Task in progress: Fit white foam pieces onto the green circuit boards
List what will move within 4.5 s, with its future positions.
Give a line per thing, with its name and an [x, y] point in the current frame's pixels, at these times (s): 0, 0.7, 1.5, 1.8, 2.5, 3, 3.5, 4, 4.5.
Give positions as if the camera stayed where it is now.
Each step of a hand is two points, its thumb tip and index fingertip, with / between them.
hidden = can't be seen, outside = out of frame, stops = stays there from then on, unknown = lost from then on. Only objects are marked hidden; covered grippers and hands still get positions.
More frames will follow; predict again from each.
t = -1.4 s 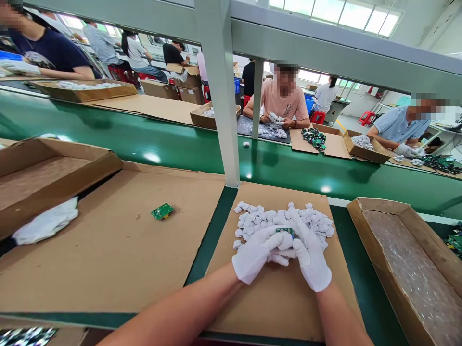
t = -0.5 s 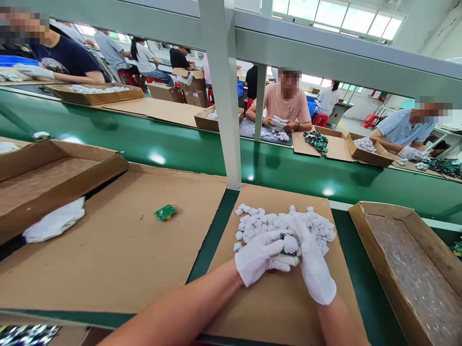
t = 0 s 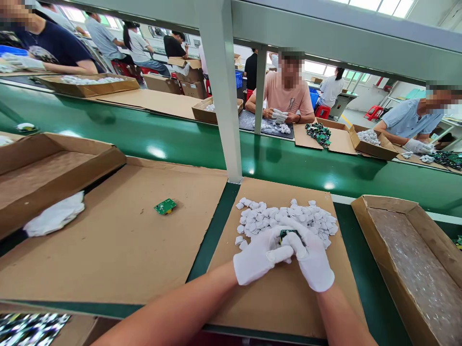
small green circuit board: [287, 236] [285, 230] [285, 229] [285, 230] [294, 236] [280, 174] hidden hidden hidden
small green circuit board: [166, 206] [166, 206] [166, 206] [166, 206] [166, 206] [166, 206] [166, 206] [157, 209] [202, 200]
left hand: [300, 250]/[300, 243] [284, 227]/[296, 231] [286, 228]/[290, 239] [292, 232]/[297, 236] [292, 235]/[296, 237] [283, 181]/[279, 182] [263, 166]/[262, 162] [160, 216]/[166, 200] [199, 192]/[217, 193]
right hand: [289, 232]/[284, 217] [287, 232]/[283, 218] [285, 234]/[282, 222] [289, 234]/[284, 222] [288, 235]/[285, 225] [317, 249]/[307, 216] [309, 242]/[301, 216] [296, 237]/[292, 219] [311, 231]/[300, 217]

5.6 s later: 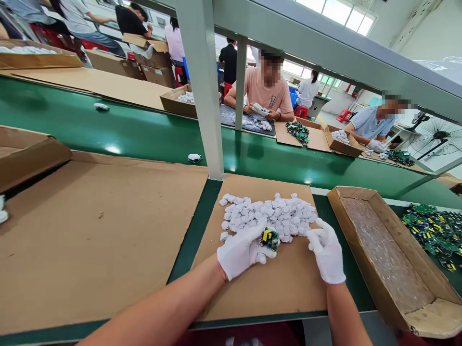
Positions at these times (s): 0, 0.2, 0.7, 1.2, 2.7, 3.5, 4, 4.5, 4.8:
small green circuit board: [269, 238] [273, 247] [276, 259] [278, 260] [277, 246] [278, 243] [276, 244] [272, 241] [271, 242]
left hand: [266, 225]/[272, 233] [270, 232]/[278, 241] [278, 243]/[283, 254] [280, 245]/[285, 255] [276, 244]/[284, 247] [281, 252]/[284, 242] [282, 256]/[282, 237] [282, 251]/[282, 249] [281, 244]/[281, 246]
right hand: [308, 231]/[312, 220] [294, 226]/[298, 210] [318, 226]/[312, 233] [303, 264]/[301, 244] [280, 264]/[277, 258] [295, 254]/[292, 246] [287, 252]/[281, 245] [279, 250]/[272, 240] [276, 255]/[284, 229]

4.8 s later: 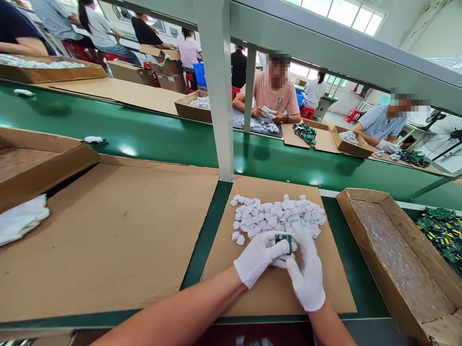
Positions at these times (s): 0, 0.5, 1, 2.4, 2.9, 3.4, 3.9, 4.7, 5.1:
small green circuit board: [283, 242] [289, 244] [289, 243] [288, 250] [287, 250] [290, 245] stops
left hand: [293, 245]/[292, 247] [293, 244]/[295, 254] [292, 245]/[296, 248] [287, 245]/[294, 241] [289, 247]/[291, 245] [286, 240]/[294, 237] stops
right hand: [287, 255]/[295, 230] [286, 251]/[287, 229] [295, 247]/[290, 227] [295, 246]/[289, 226] [290, 249]/[284, 230] [286, 246]/[289, 224] [288, 246]/[288, 225] [291, 243]/[285, 227] [291, 243]/[286, 227]

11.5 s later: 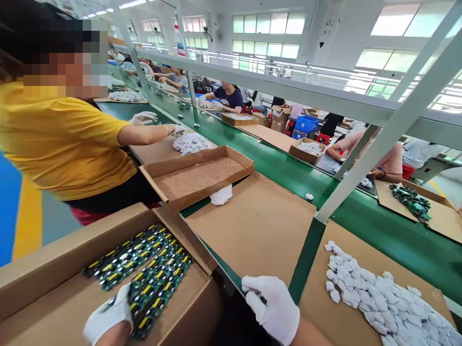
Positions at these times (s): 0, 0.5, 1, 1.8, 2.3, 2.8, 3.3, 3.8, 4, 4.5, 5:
strip of green circuit boards: [148, 274] hidden hidden [272, 218] [259, 216] [261, 217] [269, 215] hidden hidden hidden hidden
strip of green circuit boards: [155, 286] hidden hidden [276, 261] [276, 261] [276, 261] [276, 261] [276, 261] [269, 257] [272, 245] [264, 230]
strip of green circuit boards: [163, 296] [187, 268] stops
right hand: [248, 297]/[240, 297] [252, 302]/[253, 305] [250, 306]/[246, 310] [300, 199]/[296, 210] [277, 201]/[280, 210] [273, 200]/[274, 209] [269, 203]/[269, 209] [283, 205]/[279, 205] [279, 262]/[278, 250] [291, 234]/[292, 236] [285, 215]/[282, 217]

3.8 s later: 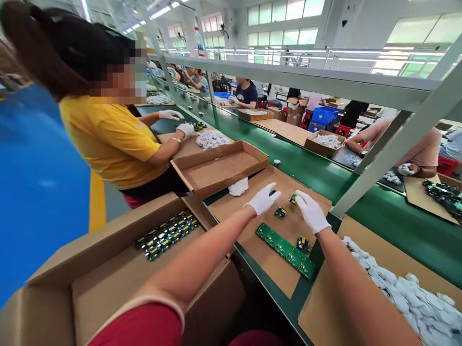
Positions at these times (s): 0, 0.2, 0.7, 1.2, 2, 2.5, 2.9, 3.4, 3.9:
strip of green circuit boards: [284, 249] [282, 245] [285, 234] [277, 220] [275, 216] [274, 225] [274, 224] hidden hidden
left hand: [280, 193]/[279, 188] [272, 229]/[276, 215] [268, 221]/[266, 230] [268, 220]/[263, 224] [267, 212]/[264, 221] [273, 218]/[274, 222] unknown
right hand: [297, 198]/[293, 197] [292, 251]/[291, 240] [305, 226]/[306, 228] [298, 206]/[296, 209] [300, 191]/[291, 209] [285, 198]/[283, 215] [274, 213]/[281, 214] [299, 194]/[293, 195] [280, 247]/[287, 224]

